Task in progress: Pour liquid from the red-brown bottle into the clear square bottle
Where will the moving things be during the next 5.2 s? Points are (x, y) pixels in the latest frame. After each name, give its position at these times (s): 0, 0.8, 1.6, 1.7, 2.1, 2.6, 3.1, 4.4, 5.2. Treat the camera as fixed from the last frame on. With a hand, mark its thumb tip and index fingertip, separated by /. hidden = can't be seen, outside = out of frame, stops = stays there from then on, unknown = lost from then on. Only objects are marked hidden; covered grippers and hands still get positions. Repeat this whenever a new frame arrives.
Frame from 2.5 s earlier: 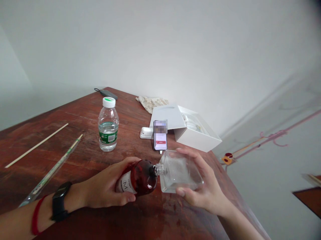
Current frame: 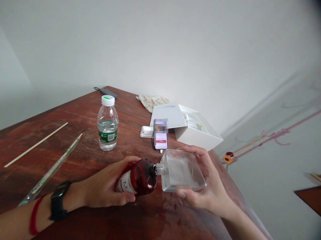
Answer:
right hand: (174, 193)/(183, 152) (176, 196)/(183, 152) (176, 195)/(182, 151) (177, 196)/(182, 150) (178, 196)/(183, 149) (177, 196)/(183, 146) (178, 194)/(184, 146) (177, 193)/(185, 143) (177, 195)/(185, 142)

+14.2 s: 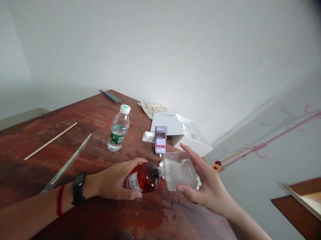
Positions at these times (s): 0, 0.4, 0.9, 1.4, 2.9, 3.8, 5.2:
red-brown bottle with white label: (142, 177) (142, 178) (141, 178) (140, 178) (138, 177) (138, 176) (136, 171)
clear square glass bottle: (179, 171) (178, 171) (176, 171) (174, 169) (165, 167) (167, 170) (159, 170)
left hand: (141, 200)/(149, 168) (138, 200)/(149, 168) (137, 201)/(148, 168) (136, 201)/(147, 166) (132, 205)/(145, 170) (134, 201)/(144, 168) (135, 189)/(142, 162)
right hand: (176, 184)/(180, 145) (175, 184)/(179, 144) (174, 183)/(177, 144) (174, 183)/(175, 143) (165, 179)/(163, 137) (165, 178)/(170, 152) (156, 182)/(160, 160)

